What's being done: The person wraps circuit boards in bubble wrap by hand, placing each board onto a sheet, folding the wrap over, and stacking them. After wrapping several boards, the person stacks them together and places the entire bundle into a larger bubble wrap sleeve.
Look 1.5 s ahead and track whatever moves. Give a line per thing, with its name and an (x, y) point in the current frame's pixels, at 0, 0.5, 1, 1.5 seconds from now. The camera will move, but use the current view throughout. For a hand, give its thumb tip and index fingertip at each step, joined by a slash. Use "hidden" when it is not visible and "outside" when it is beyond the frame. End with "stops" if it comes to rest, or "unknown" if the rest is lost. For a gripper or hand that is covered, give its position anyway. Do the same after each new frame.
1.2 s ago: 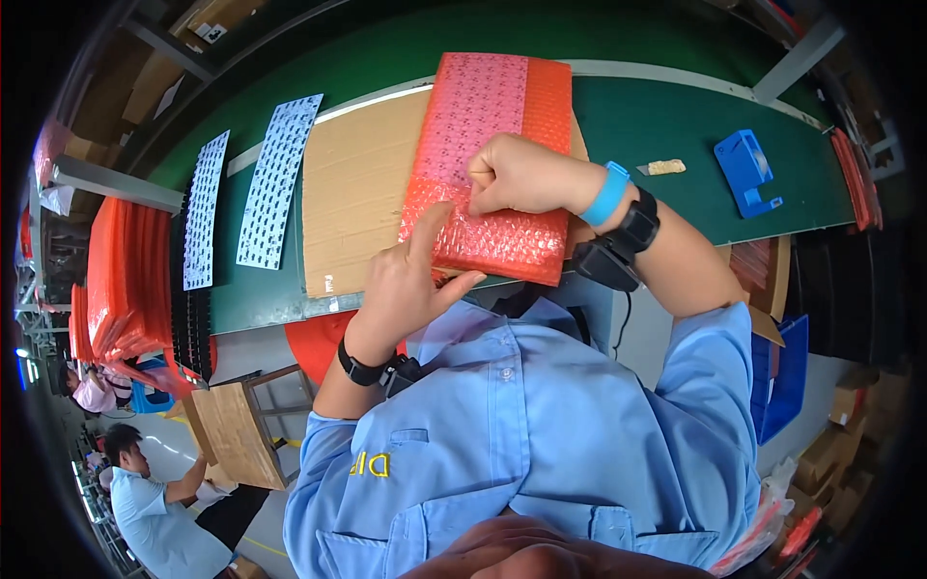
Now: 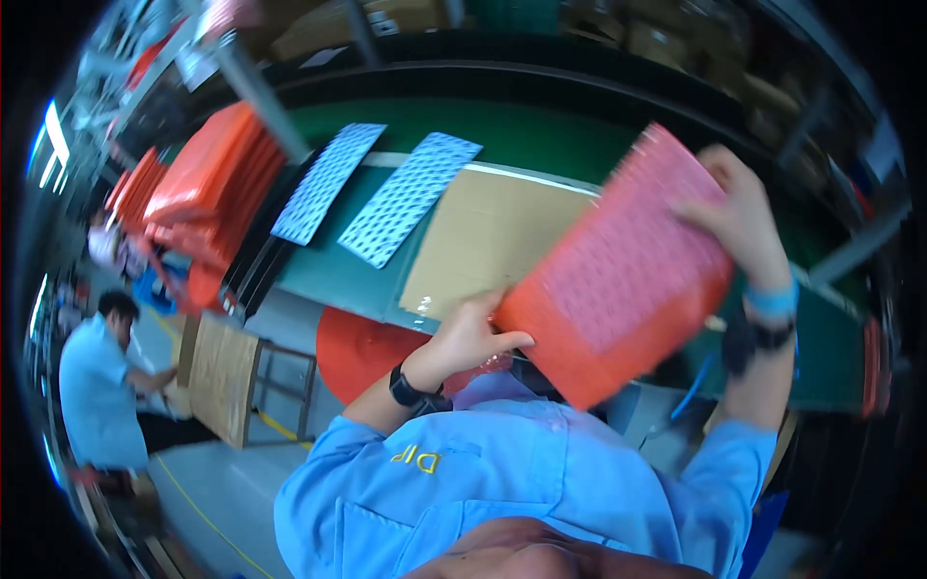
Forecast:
bundle of circuit boards in red bubble wrap: (620, 269) (544, 302) (542, 327) (518, 308)
left hand: (530, 340)/(518, 298) (452, 309)/(441, 268) (457, 335)/(456, 305) (421, 322)/(434, 290)
right hand: (669, 210)/(685, 179) (632, 332)/(647, 303) (634, 342)/(645, 325) (652, 273)/(643, 245)

